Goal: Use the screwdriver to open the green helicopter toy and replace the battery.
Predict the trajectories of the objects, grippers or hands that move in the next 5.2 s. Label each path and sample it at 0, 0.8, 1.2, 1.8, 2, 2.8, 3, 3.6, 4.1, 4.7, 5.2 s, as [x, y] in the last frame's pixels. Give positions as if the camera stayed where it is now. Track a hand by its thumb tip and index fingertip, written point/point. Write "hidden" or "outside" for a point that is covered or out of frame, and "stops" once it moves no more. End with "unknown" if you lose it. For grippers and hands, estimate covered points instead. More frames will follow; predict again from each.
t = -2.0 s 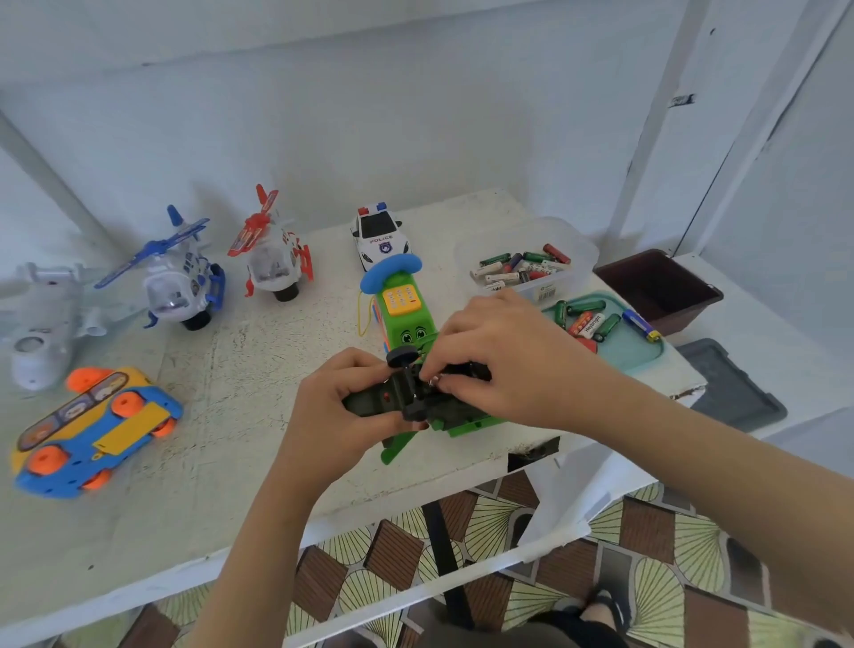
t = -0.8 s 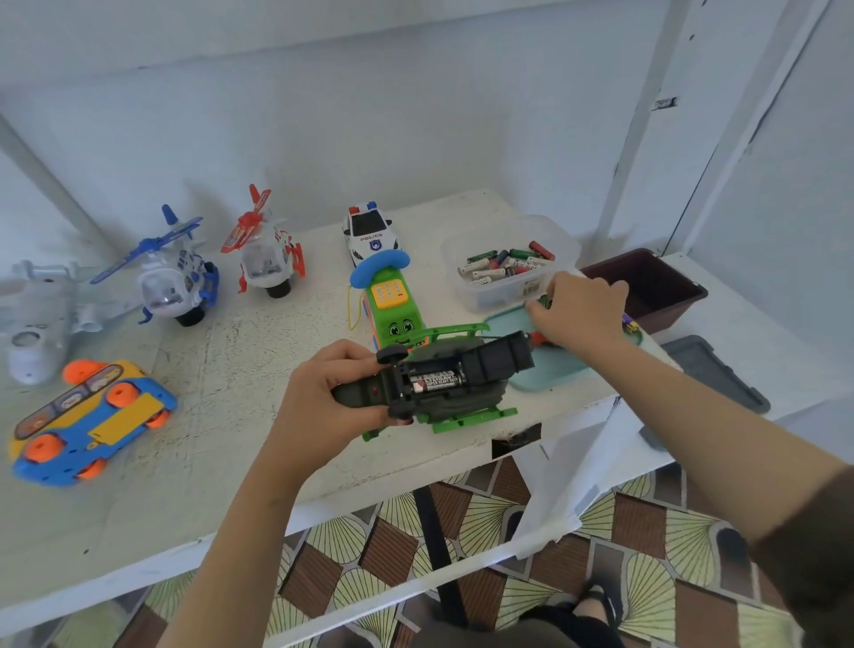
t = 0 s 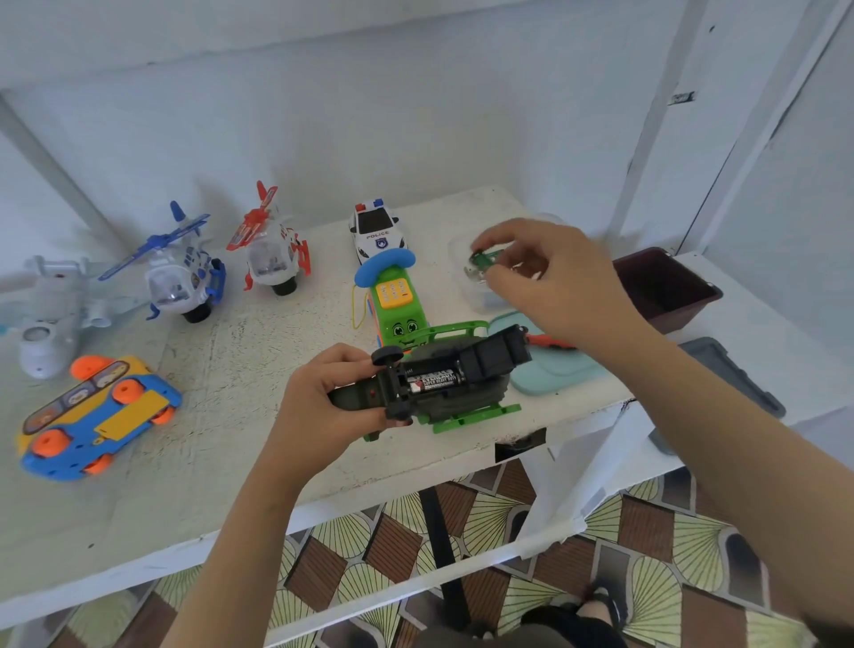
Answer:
green toy helicopter: [440, 382] [427, 386] [427, 384] [423, 387] [423, 386] [398, 384] [416, 384] stops
red-handled screwdriver: [544, 341] [544, 341] [544, 341] [544, 341] [544, 341] [544, 341] [544, 341] [534, 336] [476, 248] [368, 316] [370, 307]
green AA battery: [486, 259] [435, 365] [429, 367] [419, 373] [417, 374] hidden hidden hidden hidden hidden hidden
left hand: [413, 425]/[408, 376] [407, 421]/[406, 369] [407, 422]/[400, 373] [411, 435]/[398, 378] [401, 426]/[395, 376] [396, 425]/[390, 374] [407, 437]/[390, 386] [391, 425]/[389, 379] [396, 423]/[390, 377] [398, 429]/[383, 370] [394, 422]/[356, 360]
right hand: [487, 268]/[469, 248] [438, 368]/[432, 339] [460, 385]/[458, 355] [442, 395]/[437, 361] [469, 369]/[503, 282] [420, 405]/[396, 377] [455, 337]/[423, 312] [547, 337]/[574, 338] [505, 234]/[512, 188] [422, 289]/[417, 242] [429, 288]/[421, 242]

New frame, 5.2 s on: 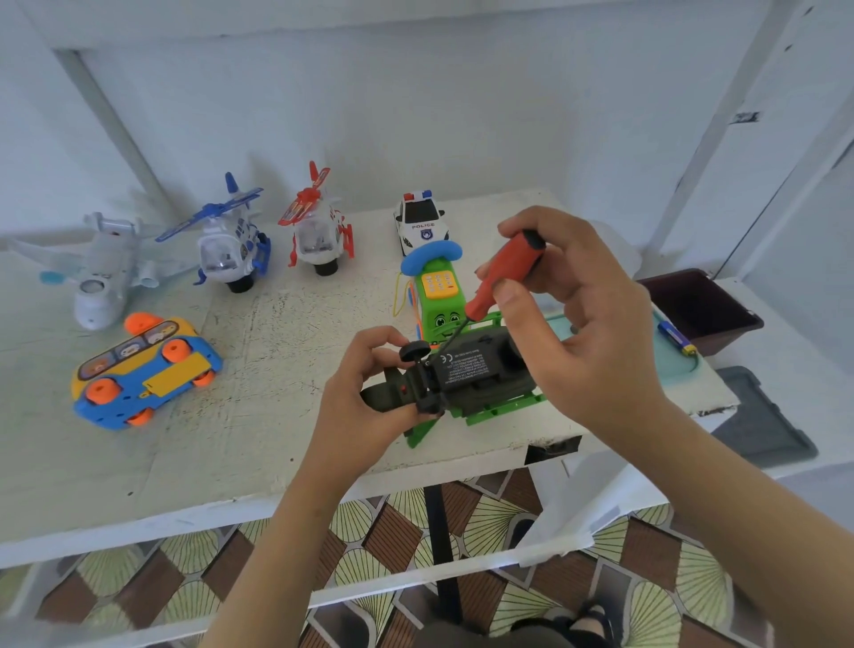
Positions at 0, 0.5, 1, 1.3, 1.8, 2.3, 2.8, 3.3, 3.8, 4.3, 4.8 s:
green toy helicopter: [464, 374] [464, 375] [466, 377] [468, 376] [461, 375] [453, 361] [441, 366] [442, 365] [445, 366] [455, 366] [456, 371]
red-handled screwdriver: [494, 285] [477, 289] [468, 283] [472, 272] [451, 276] [467, 252] [482, 346] [479, 343] [466, 315] [445, 272] [444, 283]
left hand: [437, 410]/[408, 345] [442, 410]/[411, 345] [441, 412]/[418, 348] [436, 410]/[416, 350] [438, 407]/[416, 341] [426, 398]/[398, 336] [426, 397]/[402, 334] [429, 395]/[404, 332] [428, 393]/[401, 333] [423, 401]/[403, 338] [425, 403]/[402, 342]
right hand: [502, 279]/[504, 232] [486, 285]/[483, 236] [463, 269]/[471, 233] [461, 268]/[474, 222] [448, 277]/[418, 212] [463, 228]/[462, 181] [435, 358]/[417, 328] [436, 359]/[420, 339] [445, 324]/[413, 285] [439, 245]/[437, 219] [436, 258]/[430, 233]

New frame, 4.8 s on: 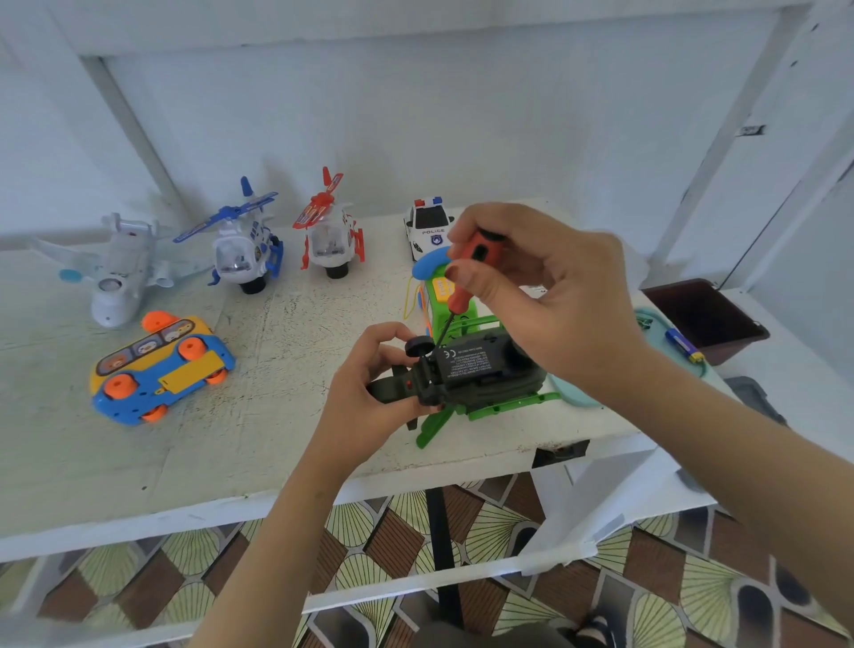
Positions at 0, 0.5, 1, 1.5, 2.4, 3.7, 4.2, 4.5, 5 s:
red-handled screwdriver: [467, 283] [460, 282] [456, 289] [455, 304] [461, 287] [462, 284] [458, 299] [464, 289] [472, 277]
right hand: [454, 260]/[449, 237] [441, 279]/[423, 214] [425, 280]/[411, 210] [419, 269]/[410, 228] [417, 282]/[418, 214] [459, 255]/[443, 158] [448, 256]/[429, 199] [470, 248]/[440, 176] [486, 230]/[447, 180]

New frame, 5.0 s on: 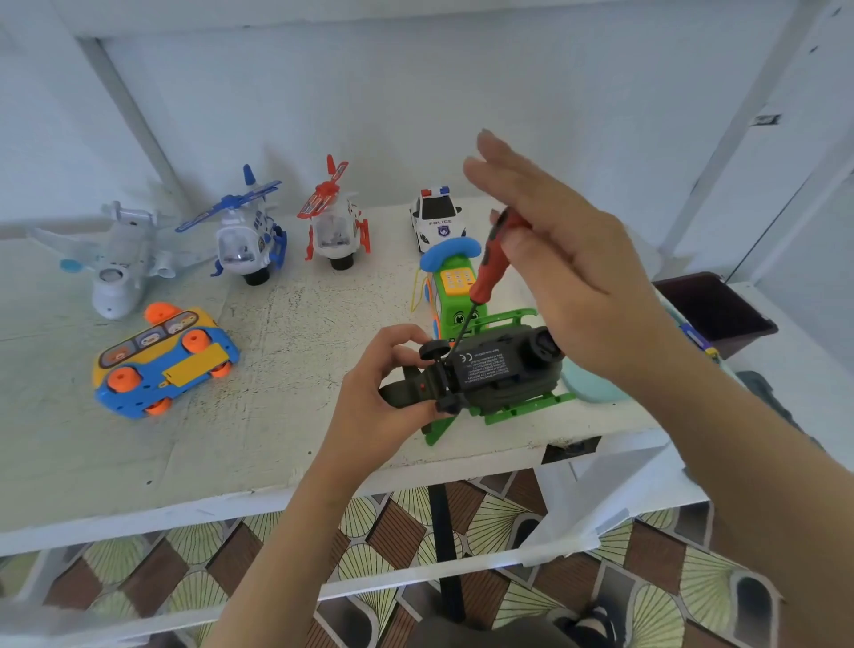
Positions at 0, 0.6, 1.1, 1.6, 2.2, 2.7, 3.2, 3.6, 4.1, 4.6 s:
red-handled screwdriver: [490, 270] [479, 288] [483, 290] [497, 278] [495, 286] [491, 281] [494, 281] [497, 270] [494, 275] [487, 272]
right hand: [507, 221]/[465, 168] [485, 247]/[460, 159] [483, 239]/[454, 176] [512, 232]/[493, 153] [498, 249]/[491, 165] [478, 249]/[470, 176] [500, 227]/[479, 171] [520, 234]/[483, 169] [527, 220]/[491, 173] [514, 215]/[468, 203]

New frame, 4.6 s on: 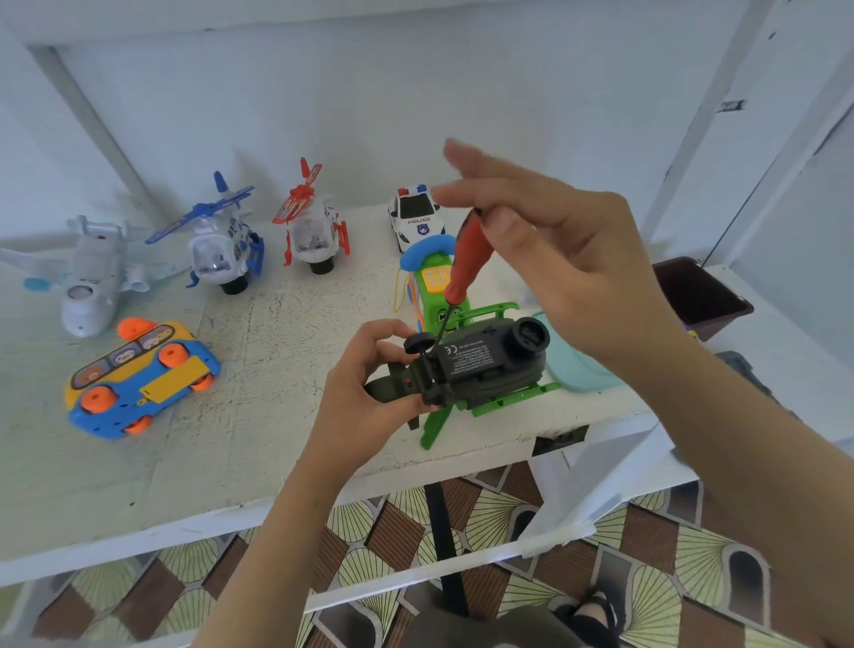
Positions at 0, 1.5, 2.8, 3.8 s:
green toy helicopter: [468, 365] [454, 360] [348, 349] [347, 317]
red-handled screwdriver: [464, 269] [561, 344] stops
left hand: [438, 400]/[415, 338] [435, 402]/[401, 343] [260, 334]/[299, 323] [298, 324]/[299, 287]
right hand: [486, 210]/[439, 200] [579, 360]/[577, 324] [347, 359]/[360, 376] [340, 309]/[353, 334]

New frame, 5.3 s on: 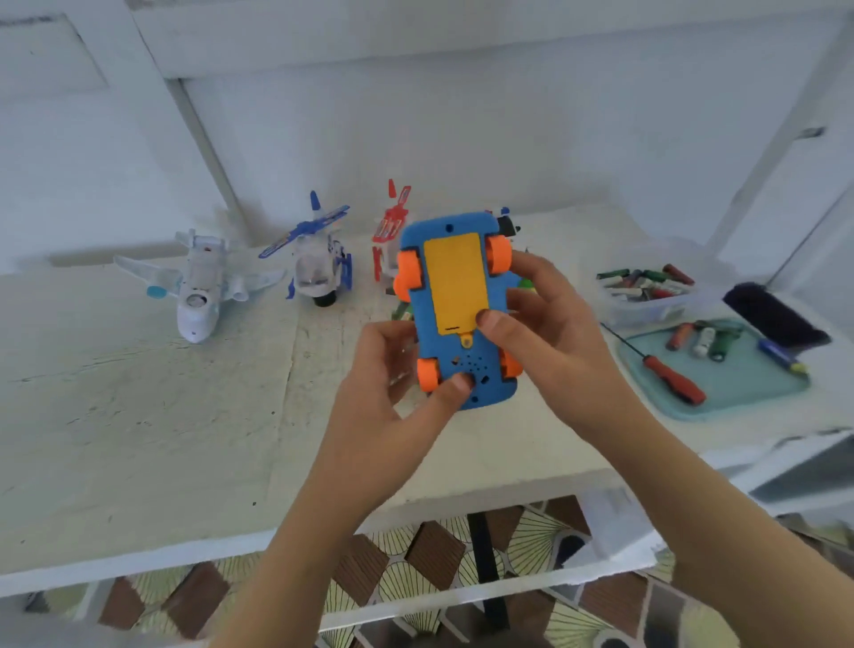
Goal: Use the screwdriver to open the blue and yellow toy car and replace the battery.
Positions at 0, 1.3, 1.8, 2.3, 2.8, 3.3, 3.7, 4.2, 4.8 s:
red-handled screwdriver: [663, 373] [668, 371] [727, 322] [690, 335] [681, 345] [663, 340] [670, 340] [676, 352] [668, 337]
blue and yellow toy car: [458, 307] [568, 381] stops
left hand: [464, 377]/[432, 330] [621, 442]/[549, 359] [631, 442]/[545, 358] [626, 440]/[549, 358] [610, 446]/[551, 361] [617, 441]/[550, 358] [612, 446]/[545, 365] stops
right hand: [479, 312]/[479, 257] [673, 382]/[697, 380] [720, 318]/[752, 284] [681, 331]/[712, 293] [671, 344]/[698, 308] [665, 316]/[663, 287] [683, 295]/[670, 284] [679, 313]/[663, 293] [679, 297]/[661, 270]

